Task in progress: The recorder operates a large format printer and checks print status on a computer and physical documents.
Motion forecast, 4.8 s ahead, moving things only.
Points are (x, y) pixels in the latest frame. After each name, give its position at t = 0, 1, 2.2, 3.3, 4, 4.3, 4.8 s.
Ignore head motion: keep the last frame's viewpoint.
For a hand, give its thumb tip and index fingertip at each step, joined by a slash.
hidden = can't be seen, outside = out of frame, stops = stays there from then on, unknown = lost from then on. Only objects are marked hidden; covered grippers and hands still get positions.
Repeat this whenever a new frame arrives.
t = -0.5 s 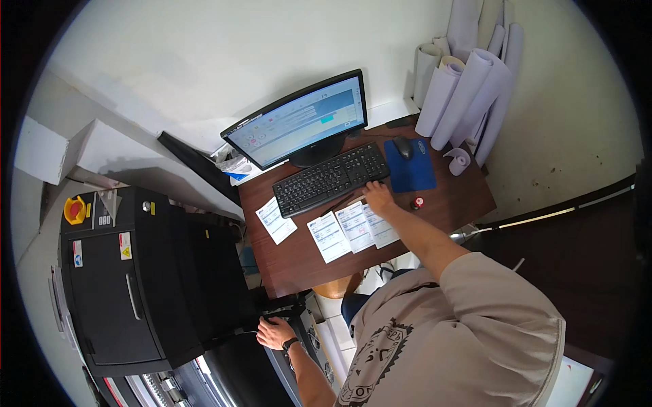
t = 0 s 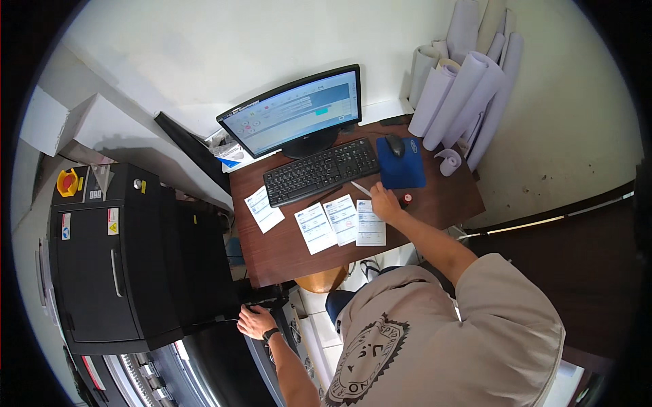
black-handled scissors: (369, 192) (380, 199) stops
black pen: (326, 194) (324, 198) (364, 264) (395, 228) (393, 230) (382, 241) (374, 235)
white printed paper slip: (371, 223) (371, 223) (371, 223) (371, 223) (370, 222) (368, 220) (359, 216)
left hand: (252, 309)/(243, 306) (259, 308)/(242, 306) (357, 275)/(355, 278) (374, 269)/(364, 242) (376, 267)/(364, 243) (353, 253)/(335, 235) (336, 254)/(318, 243)
right hand: (375, 199)/(373, 193) (338, 207)/(329, 199) (348, 263)/(358, 272) (385, 228)/(383, 221) (388, 225)/(386, 215) (376, 238)/(371, 223) (373, 233)/(362, 218)

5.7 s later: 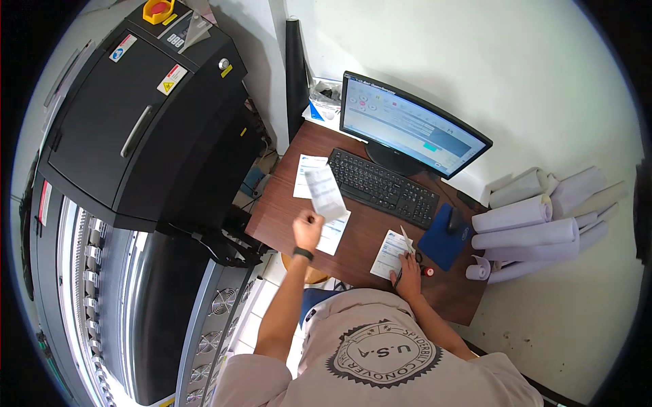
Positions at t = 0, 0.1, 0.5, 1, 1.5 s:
black pen: (397, 278) (399, 277) (398, 278) (399, 264) (358, 259)
white printed paper slip: (325, 193) (311, 182) stops
left hand: (320, 215)/(318, 218) (304, 202)/(301, 205) (300, 192)/(295, 195) (336, 228)/(336, 227) (340, 283)/(340, 275)
right hand: (392, 273)/(402, 255) (393, 273)/(402, 255) (394, 272)/(402, 254) (392, 257)/(394, 243) (341, 265)/(336, 270)

